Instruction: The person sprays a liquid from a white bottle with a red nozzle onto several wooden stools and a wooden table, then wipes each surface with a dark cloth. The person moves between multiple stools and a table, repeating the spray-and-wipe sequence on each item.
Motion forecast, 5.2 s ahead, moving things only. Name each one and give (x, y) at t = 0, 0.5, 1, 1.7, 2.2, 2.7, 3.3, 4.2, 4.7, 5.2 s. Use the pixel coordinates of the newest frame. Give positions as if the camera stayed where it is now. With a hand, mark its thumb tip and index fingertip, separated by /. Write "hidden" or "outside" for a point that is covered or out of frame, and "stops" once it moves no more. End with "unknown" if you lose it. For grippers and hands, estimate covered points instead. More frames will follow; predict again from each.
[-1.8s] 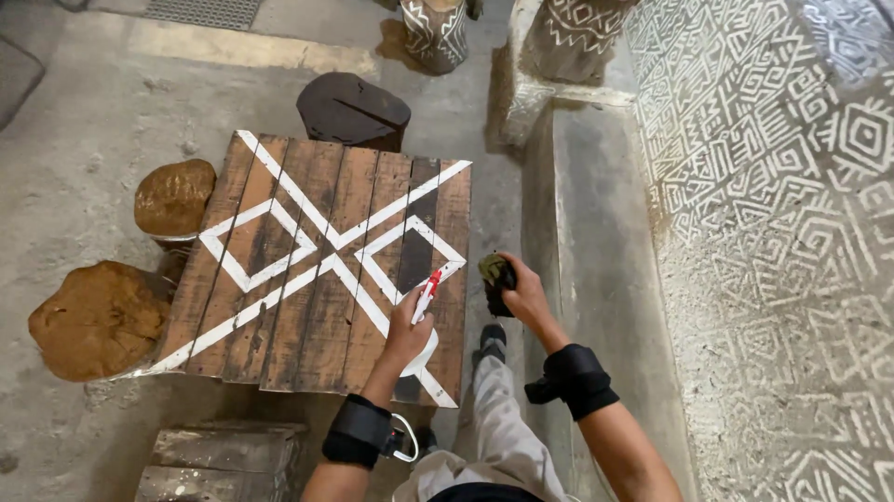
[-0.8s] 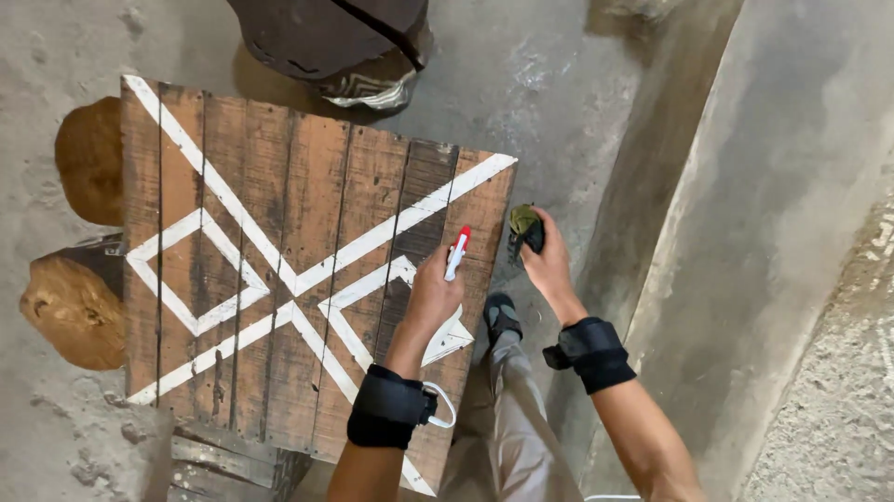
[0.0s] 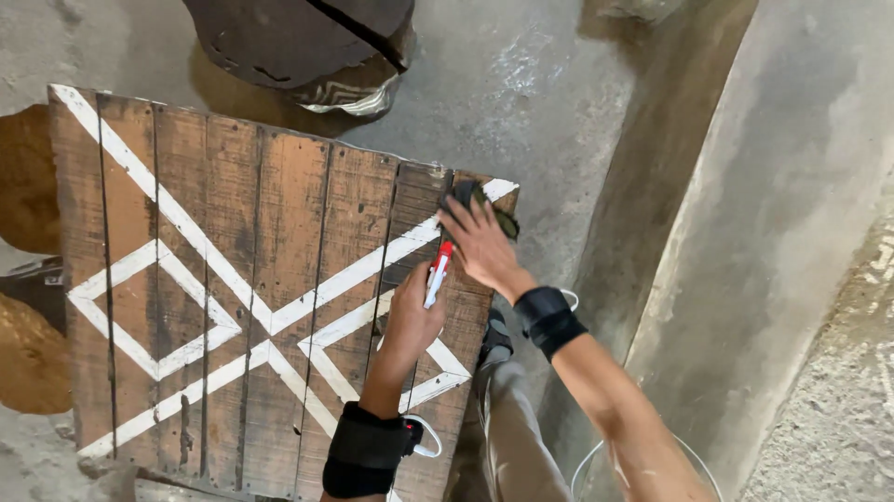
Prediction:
white spray bottle with red nozzle: (433, 287) (440, 307) (422, 353) (421, 438) (426, 388) (427, 323) (411, 424) outside outside outside
dark cloth: (479, 208) (489, 191) (460, 278) (463, 414) (467, 311) (472, 188) (463, 288) (427, 446) (422, 464) (418, 470)
left hand: (440, 286)/(435, 263) (447, 310)/(443, 293) (427, 358)/(421, 344) (424, 441)/(424, 418) (428, 391)/(427, 367) (434, 324)/(431, 305) (417, 423)/(416, 404) outside outside outside
right hand: (452, 251)/(438, 212) (496, 228)/(470, 200) (445, 313)/(427, 283) (432, 440)/(423, 409) (447, 401)/(434, 386) (473, 222)/(446, 190) (455, 317)/(435, 291) (418, 466)/(401, 447) (418, 487)/(397, 471) (408, 496)/(394, 472)

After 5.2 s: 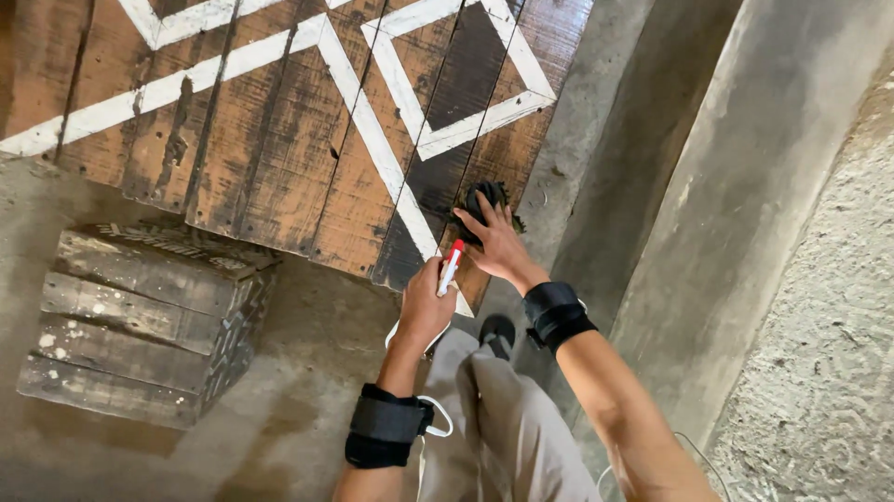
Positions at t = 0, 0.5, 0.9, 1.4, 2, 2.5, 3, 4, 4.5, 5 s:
white spray bottle with red nozzle: (444, 283) (440, 312) (429, 348) (428, 342) (434, 297) (441, 252) (464, 195) (450, 176) (433, 200) (410, 261)
dark cloth: (483, 206) (475, 229) (446, 273) (474, 228) (488, 229) (471, 198) (509, 129) (501, 60) (452, 158) (477, 125)
left hand: (451, 281)/(447, 264) (447, 310)/(438, 289) (432, 349)/(424, 327) (433, 342)/(420, 322) (435, 290)/(428, 270) (445, 249)/(437, 228) (472, 190)/(461, 173) (455, 179)/(441, 164) (437, 199)/(425, 180) (416, 261)/(402, 244)
right hand: (463, 248)/(454, 209) (463, 266)/(451, 239) (442, 307)/(423, 285) (465, 262)/(450, 238) (491, 262)/(471, 246) (465, 237)/(453, 221) (510, 170)/(490, 150) (487, 91)/(478, 52) (457, 195)/(433, 180) (469, 159)/(452, 134)

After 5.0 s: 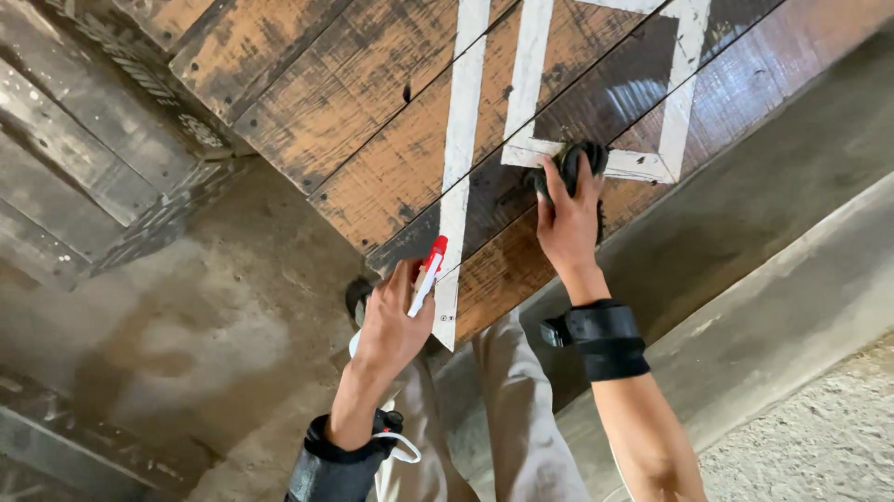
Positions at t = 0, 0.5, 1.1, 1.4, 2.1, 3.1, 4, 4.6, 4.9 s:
white spray bottle with red nozzle: (420, 290) (378, 315) (345, 344) (350, 346) (382, 318) (477, 273) (548, 224) (639, 170) (667, 166)
dark cloth: (574, 170) (420, 251) (424, 243) (396, 276) (416, 232) (488, 193) (605, 81) (705, 44) (674, 20)
left hand: (427, 293)/(422, 265) (378, 318)/(378, 291) (348, 348)/(347, 325) (353, 349)/(354, 323) (389, 317)/(384, 287) (485, 271)/(479, 245) (554, 218)/(548, 188) (653, 171)/(634, 142) (679, 161)/(655, 136)
right hand: (540, 198)/(542, 163) (413, 288)/(392, 266) (418, 269)/(389, 241) (394, 312)/(367, 298) (414, 261)/(388, 239) (496, 235)/(465, 218) (584, 120)/(575, 77) (697, 96)/(675, 77) (651, 69)/(643, 27)

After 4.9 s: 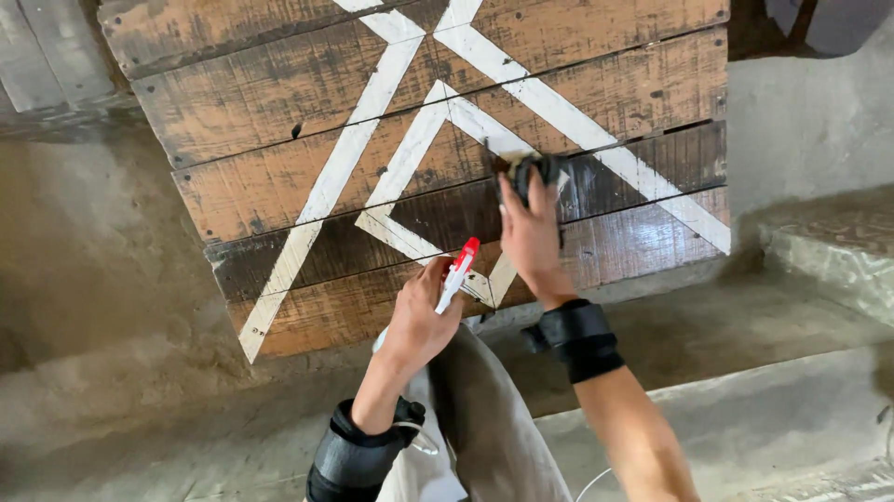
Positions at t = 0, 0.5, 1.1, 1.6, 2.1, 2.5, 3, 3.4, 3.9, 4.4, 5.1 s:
white spray bottle with red nozzle: (447, 290) (458, 282) (505, 276) (534, 324) (541, 286) (555, 279) (608, 266) (629, 250) (651, 243) (662, 222) (627, 185)
dark cloth: (531, 180) (528, 242) (610, 220) (612, 226) (639, 179) (578, 170) (718, 194) (731, 143) (688, 191) (646, 162) (708, 139)
left hand: (455, 291)/(451, 262) (466, 288)/(469, 256) (511, 281)/(514, 247) (545, 327)/(548, 288) (545, 290)/(545, 268) (559, 283)/(556, 250) (615, 267)/(614, 240) (633, 255)/(631, 235) (655, 244)/(655, 223) (666, 224)/(668, 202) (634, 191)/(636, 158)
right hand: (506, 207)/(505, 173) (520, 281)/(495, 255) (587, 252)/(588, 219) (591, 258)/(590, 223) (612, 212)/(617, 176) (559, 209)/(548, 169) (692, 226)/(696, 193) (683, 164)/(710, 126) (679, 223)/(663, 197) (619, 206)/(618, 162) (675, 173)/(700, 119)

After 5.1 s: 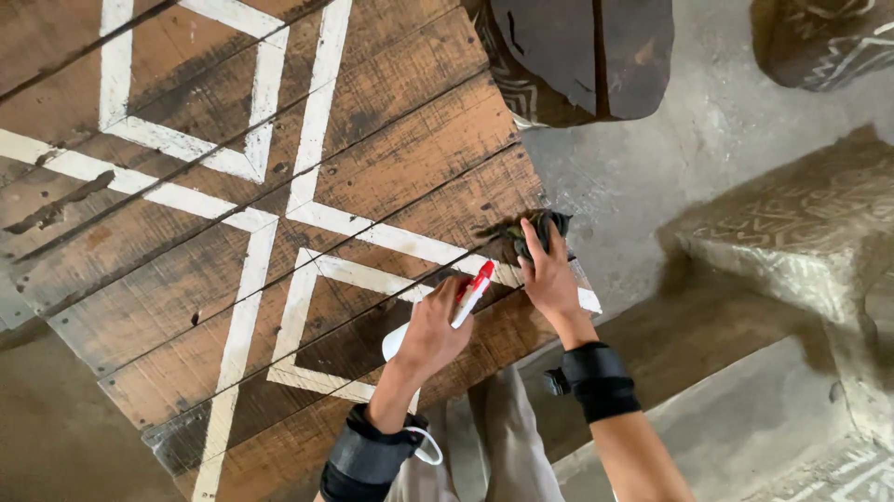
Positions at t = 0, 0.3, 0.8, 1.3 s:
white spray bottle with red nozzle: (461, 307) (460, 287) (473, 285) (514, 311)
dark cloth: (538, 233) (511, 191) (546, 227) (537, 226)
left hand: (467, 310)/(462, 282) (465, 291)/(460, 259) (476, 292)/(469, 273) (517, 313)/(517, 284)
right hand: (524, 263)/(524, 220) (495, 222)/(492, 185) (545, 259)/(524, 229) (546, 252)/(520, 224)

